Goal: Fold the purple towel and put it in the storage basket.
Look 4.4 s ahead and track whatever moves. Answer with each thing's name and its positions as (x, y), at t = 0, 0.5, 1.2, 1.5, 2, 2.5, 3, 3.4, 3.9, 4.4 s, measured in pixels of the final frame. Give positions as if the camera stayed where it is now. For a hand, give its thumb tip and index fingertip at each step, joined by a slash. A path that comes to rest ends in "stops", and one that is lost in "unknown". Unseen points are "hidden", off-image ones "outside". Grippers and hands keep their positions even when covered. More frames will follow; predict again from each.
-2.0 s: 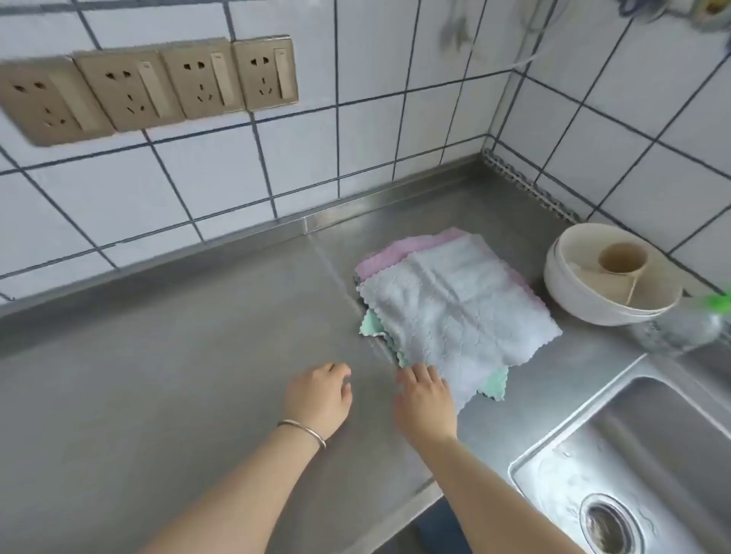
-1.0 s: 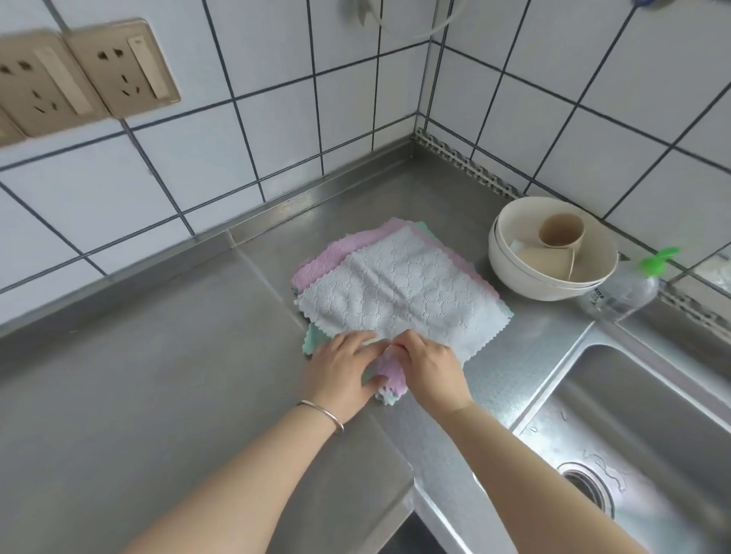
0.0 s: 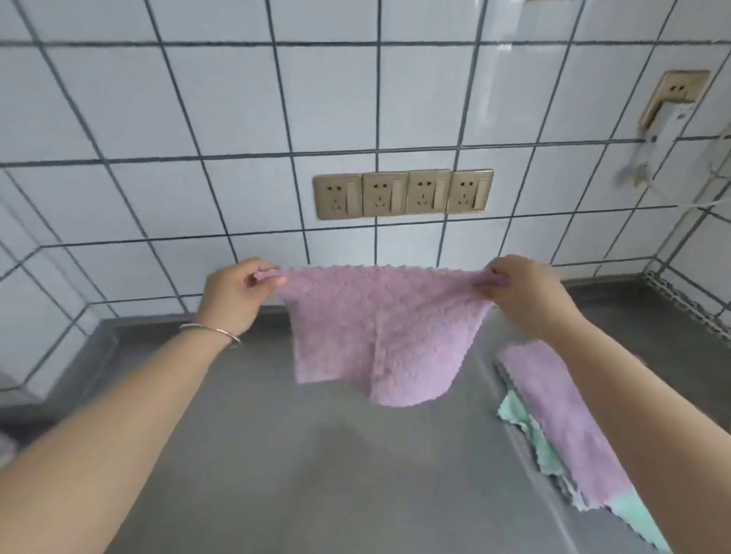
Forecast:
purple towel with grey-white reverse: (383, 326) (328, 449) (346, 548) (350, 551) (349, 530) (347, 529) (352, 522) (349, 523) (349, 519) (316, 504)
left hand: (281, 282)/(285, 277) (235, 531)/(252, 527) outside outside (247, 495)/(241, 511) (251, 487)/(246, 498) (271, 487)/(255, 470) (348, 550)/(335, 518) (363, 526)/(352, 479) (295, 485)/(305, 504)
right hand: (477, 285)/(495, 297) (413, 493)/(399, 503) outside (431, 529)/(437, 537) (415, 483)/(418, 487) (414, 479)/(418, 487) (422, 485)/(441, 468) (419, 506)/(437, 498) (415, 529)/(413, 514) (309, 544)/(296, 522)

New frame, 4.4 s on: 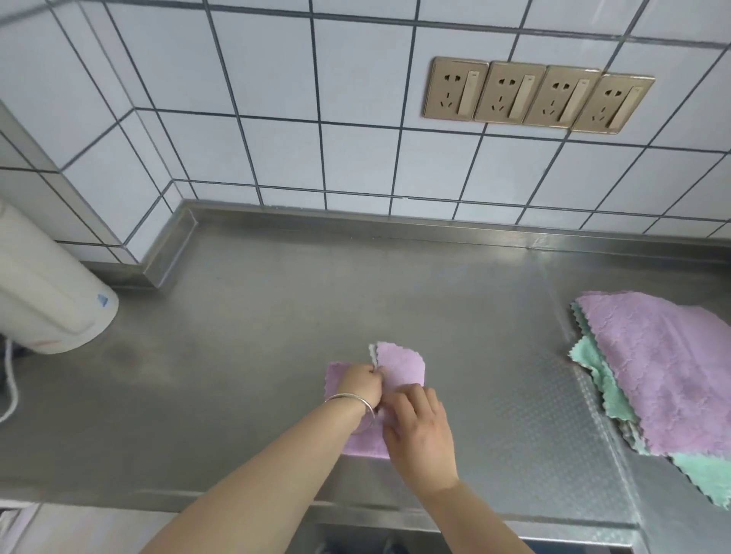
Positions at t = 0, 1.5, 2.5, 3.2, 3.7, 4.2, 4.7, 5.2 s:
purple towel with grey-white reverse: (386, 394) (364, 412) (363, 416) (374, 396) (327, 402) outside hidden hidden
left hand: (377, 373)/(385, 390) (324, 393)/(319, 391) (330, 421)/(321, 418) (347, 369)/(346, 389) (296, 353)/(279, 374) outside unknown
right hand: (396, 421)/(386, 401) (386, 463)/(372, 425) (403, 413)/(411, 398) (408, 375)/(418, 395) (345, 417)/(333, 444) outside unknown

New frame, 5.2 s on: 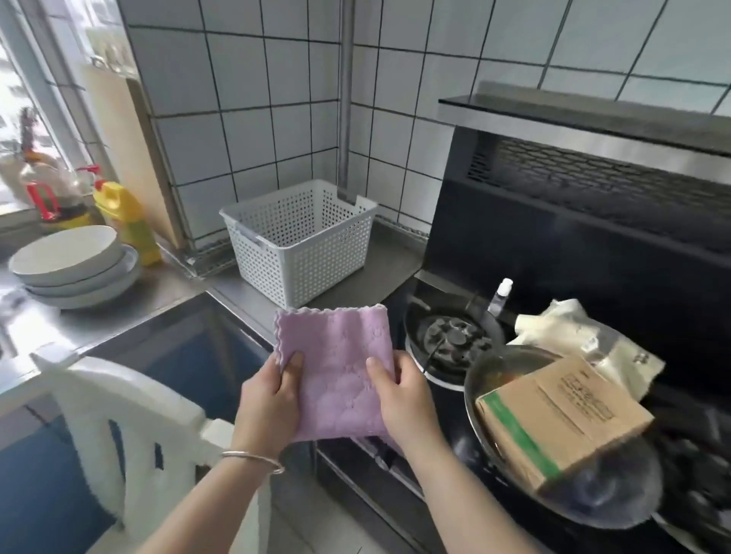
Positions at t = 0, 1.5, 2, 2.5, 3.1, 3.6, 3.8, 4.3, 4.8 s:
purple towel with grey-white reverse: (336, 372) hidden hidden (322, 249) (318, 217) stops
white perforated storage basket: (300, 242) (300, 242) (300, 242) (300, 242) (314, 228) (307, 226) (307, 227) (299, 185) outside

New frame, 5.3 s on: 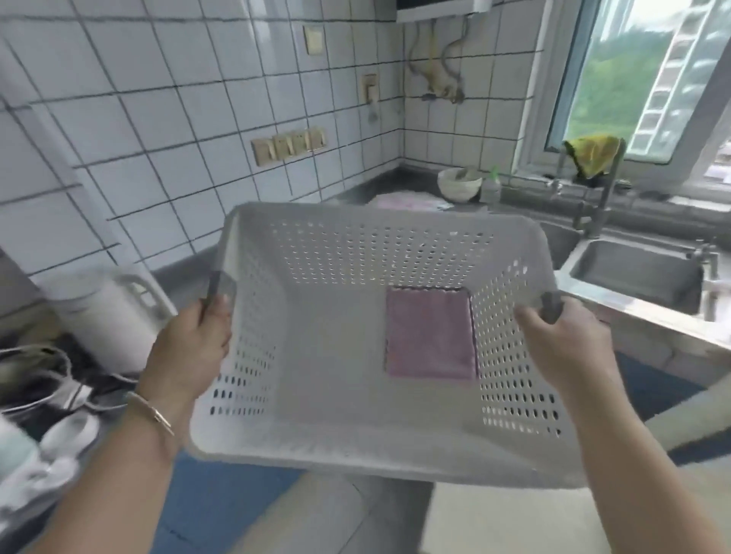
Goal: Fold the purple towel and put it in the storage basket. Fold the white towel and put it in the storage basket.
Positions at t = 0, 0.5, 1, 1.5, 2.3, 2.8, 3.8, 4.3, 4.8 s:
white perforated storage basket: (383, 340) (310, 343) (278, 297) (241, 292) (226, 313) (189, 319) stops
left hand: (235, 279)/(242, 316) (171, 298)/(177, 323) (179, 252)/(186, 268) (148, 240)/(159, 257) (139, 244)/(150, 258) (207, 189)/(206, 187) (383, 212)/(384, 214) stops
right hand: (523, 304)/(527, 318) (364, 270)/(372, 282) (308, 213)/(312, 216) (259, 199)/(261, 201) (242, 205)/(245, 206) (270, 198)/(269, 199) (398, 224)/(399, 222) (399, 216)/(398, 216) (399, 213)/(398, 211)

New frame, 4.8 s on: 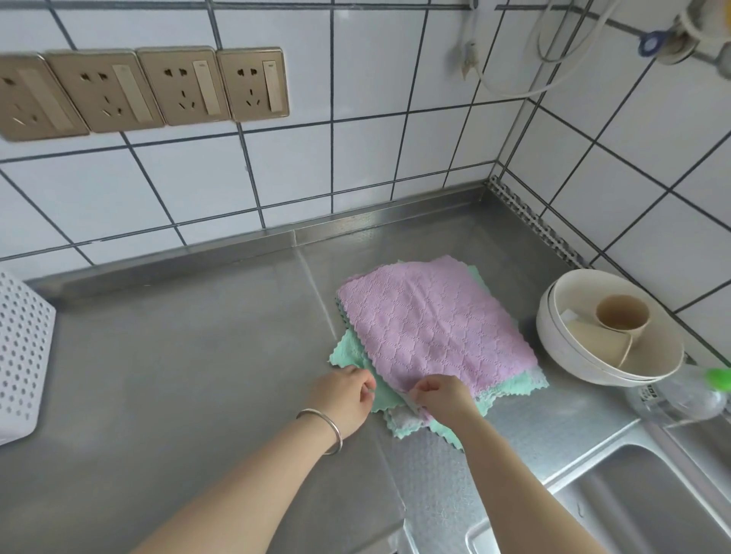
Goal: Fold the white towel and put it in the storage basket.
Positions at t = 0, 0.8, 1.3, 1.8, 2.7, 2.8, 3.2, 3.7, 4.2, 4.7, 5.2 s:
white towel with purple reverse: (434, 326) (433, 324) (429, 303) (374, 323) (204, 431) (204, 443) (198, 500) (218, 471) stops
left hand: (369, 385)/(374, 381) (403, 377)/(405, 384) (407, 332)/(410, 335) (200, 268)/(192, 275) outside/(78, 542) outside outside (50, 492)/(52, 508) (68, 462)/(77, 468) (123, 496)/(111, 457) (171, 515)/(162, 474)
right hand: (418, 397)/(414, 401) (415, 386)/(415, 390) (441, 337)/(442, 345) (404, 241)/(453, 268) (277, 485)/(261, 477) (275, 492)/(259, 489) (269, 529)/(277, 539) (258, 425)/(262, 428) (260, 405)/(271, 410) (233, 438)/(242, 412) (214, 492)/(218, 445)

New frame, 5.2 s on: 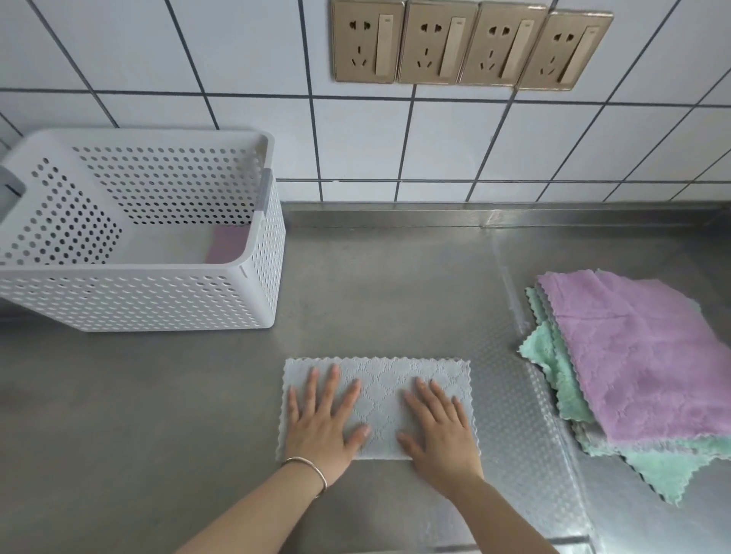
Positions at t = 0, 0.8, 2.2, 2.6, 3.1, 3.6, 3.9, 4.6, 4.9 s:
white towel with purple reverse: (379, 408) (359, 403) (326, 404) (332, 407) (348, 418) (102, 197) (104, 193) (166, 251) (167, 258)
left hand: (364, 434)/(350, 396) (413, 386)/(407, 384) (280, 378)/(276, 378) (290, 398)/(288, 394) (326, 403)/(333, 420) outside/(61, 179) (42, 161)/(48, 181) (126, 243)/(126, 246) (126, 230)/(124, 224)
right hand: (403, 431)/(407, 391) (440, 421)/(443, 410) (342, 500)/(333, 426) (364, 406)/(379, 390) (364, 391)/(363, 394) (148, 148)/(144, 161) (144, 186)/(157, 193) (190, 240)/(200, 245) (185, 246)/(199, 252)

